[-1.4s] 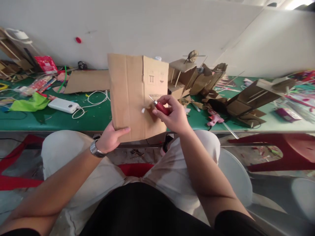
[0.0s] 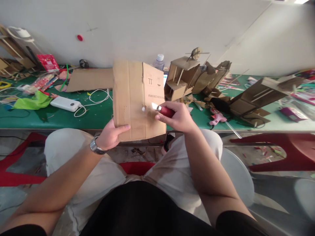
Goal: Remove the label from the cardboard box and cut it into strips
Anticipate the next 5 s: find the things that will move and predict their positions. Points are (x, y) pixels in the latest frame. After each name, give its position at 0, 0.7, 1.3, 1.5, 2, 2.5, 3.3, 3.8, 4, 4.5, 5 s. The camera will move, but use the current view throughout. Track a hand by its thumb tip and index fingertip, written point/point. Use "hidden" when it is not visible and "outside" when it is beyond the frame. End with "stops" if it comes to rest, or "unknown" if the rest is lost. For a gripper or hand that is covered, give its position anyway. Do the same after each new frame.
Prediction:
folded brown cardboard sheet: (139, 100) (142, 103) (139, 101) (139, 100) (141, 100) (139, 96) (138, 93) (142, 93) (141, 94) (136, 94) (137, 94)
red-handled craft knife: (164, 110) (155, 110) (162, 107) (155, 111) (152, 112) stops
left hand: (133, 126)/(131, 113) (137, 130)/(135, 115) (136, 128)/(133, 114) (137, 128)/(133, 114) (138, 130)/(137, 117) (137, 130)/(136, 115) (138, 131)/(136, 116) (140, 133)/(138, 118) stops
right hand: (154, 115)/(157, 114) (151, 114)/(152, 114) (154, 108)/(155, 109) (149, 112)/(151, 114) (149, 116)/(149, 115) (151, 114)/(150, 113) (152, 116)/(152, 113) (151, 115)/(151, 114) (150, 117)/(150, 115) (150, 115)/(148, 112) (149, 115)/(149, 114)

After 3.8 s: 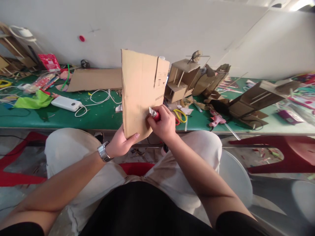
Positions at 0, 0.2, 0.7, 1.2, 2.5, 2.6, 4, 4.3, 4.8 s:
folded brown cardboard sheet: (143, 94) (142, 95) (138, 95) (139, 94) (138, 90) (136, 98) (140, 108) (141, 110) (140, 114)
red-handled craft knife: (155, 115) (154, 115) (155, 117) (154, 115) (158, 118) (158, 118) (163, 117) stops
left hand: (141, 134)/(139, 118) (141, 133)/(139, 118) (139, 132)/(137, 117) (140, 134)/(138, 119) (140, 139)/(142, 125) (139, 138)/(138, 122) (122, 133)/(132, 121) (122, 131)/(132, 121) (120, 133)/(134, 123)
right hand: (152, 116)/(152, 115) (151, 118)/(151, 116) (151, 116)/(149, 112) (150, 116)/(150, 115) (153, 118)/(153, 119) (151, 118)/(152, 118) (153, 116)/(158, 118) (154, 116)/(158, 118) (155, 120)/(159, 121)

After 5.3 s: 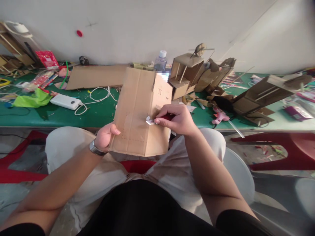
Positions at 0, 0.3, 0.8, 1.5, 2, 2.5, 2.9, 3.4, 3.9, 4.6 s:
folded brown cardboard sheet: (141, 112) (142, 109) (142, 109) (141, 111) (136, 102) (137, 105) (137, 105) (129, 101) (127, 99) (127, 100)
red-handled craft knife: (164, 119) (167, 116) (167, 115) (162, 118) (158, 114) (155, 115) (158, 119) (168, 108) (170, 108) (171, 109)
left hand: (122, 130)/(137, 122) (119, 132)/(134, 123) (118, 131)/(130, 117) (121, 132)/(132, 119) (126, 134)/(129, 116) (127, 133)/(128, 116) (125, 130)/(125, 114) (119, 124)/(118, 111) (117, 123)/(116, 111) (117, 123)/(116, 110)
right hand: (154, 121)/(158, 120) (156, 116)/(163, 117) (157, 116)/(163, 117) (151, 120)/(156, 121) (148, 115)/(148, 111) (149, 116)/(150, 117) (150, 123)/(151, 123) (151, 116)/(159, 113) stops

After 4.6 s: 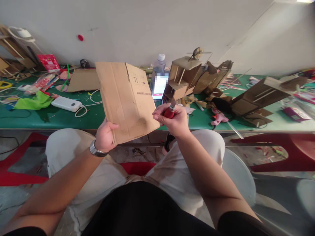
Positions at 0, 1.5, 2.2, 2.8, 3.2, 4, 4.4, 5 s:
folded brown cardboard sheet: (127, 102) (127, 94) (120, 94) (98, 91) (97, 91) (106, 94) (106, 91) (105, 90)
red-handled craft knife: (170, 111) (173, 106) (163, 112) (151, 121) (147, 121) stops
left hand: (117, 124)/(116, 112) (103, 119)/(105, 101) (138, 140)/(139, 139) (124, 122)/(126, 115) (123, 122)/(125, 115) (123, 121)/(126, 109) (123, 121)/(126, 109) (124, 119)/(128, 109)
right hand: (152, 117)/(156, 115) (162, 102)/(162, 98) (149, 110)/(152, 104) (145, 125)/(144, 118) (144, 123)/(140, 114) (144, 123)/(140, 117) (143, 123)/(140, 116) (143, 120)/(141, 115)

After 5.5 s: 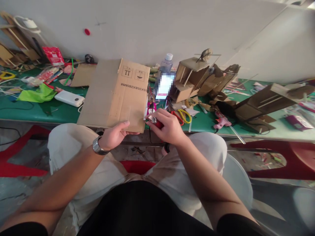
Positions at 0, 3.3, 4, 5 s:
folded brown cardboard sheet: (116, 96) (150, 118) (153, 114) (150, 116)
red-handled craft knife: (156, 121) (202, 108) (201, 103) (200, 104)
left hand: (130, 121)/(135, 112) (132, 138)/(135, 128) (125, 112)/(128, 109) (125, 114)/(125, 110)
right hand: (150, 122)/(147, 119) (185, 104)/(186, 103) (188, 105)/(187, 102) (188, 103)/(181, 105)

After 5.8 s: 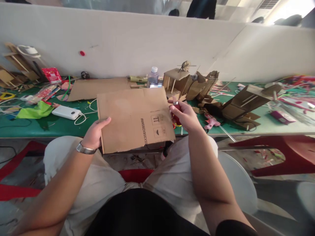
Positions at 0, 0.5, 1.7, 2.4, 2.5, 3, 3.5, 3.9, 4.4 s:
folded brown cardboard sheet: (136, 120) (130, 99) (116, 105) (121, 106) (123, 108) (127, 109) (128, 113) (127, 112) (131, 115)
red-handled craft knife: (177, 107) (169, 111) (151, 121) (149, 125) (149, 129) (145, 130) (135, 116) (134, 114) (135, 116)
left hand: (112, 118)/(114, 120) (115, 131)/(127, 120) (104, 119)/(108, 113) (108, 122)/(109, 112) (111, 123)/(110, 113) (110, 118)/(116, 116) (118, 129)/(119, 116) (117, 124)/(118, 115) (118, 130)/(121, 118)
right hand: (168, 107)/(168, 105) (159, 107)/(162, 104) (146, 123)/(143, 111) (146, 124)/(140, 117) (146, 126)/(139, 123) (140, 127)/(138, 127) (143, 129)/(140, 132) (142, 128)/(141, 133) (142, 131)/(138, 132)

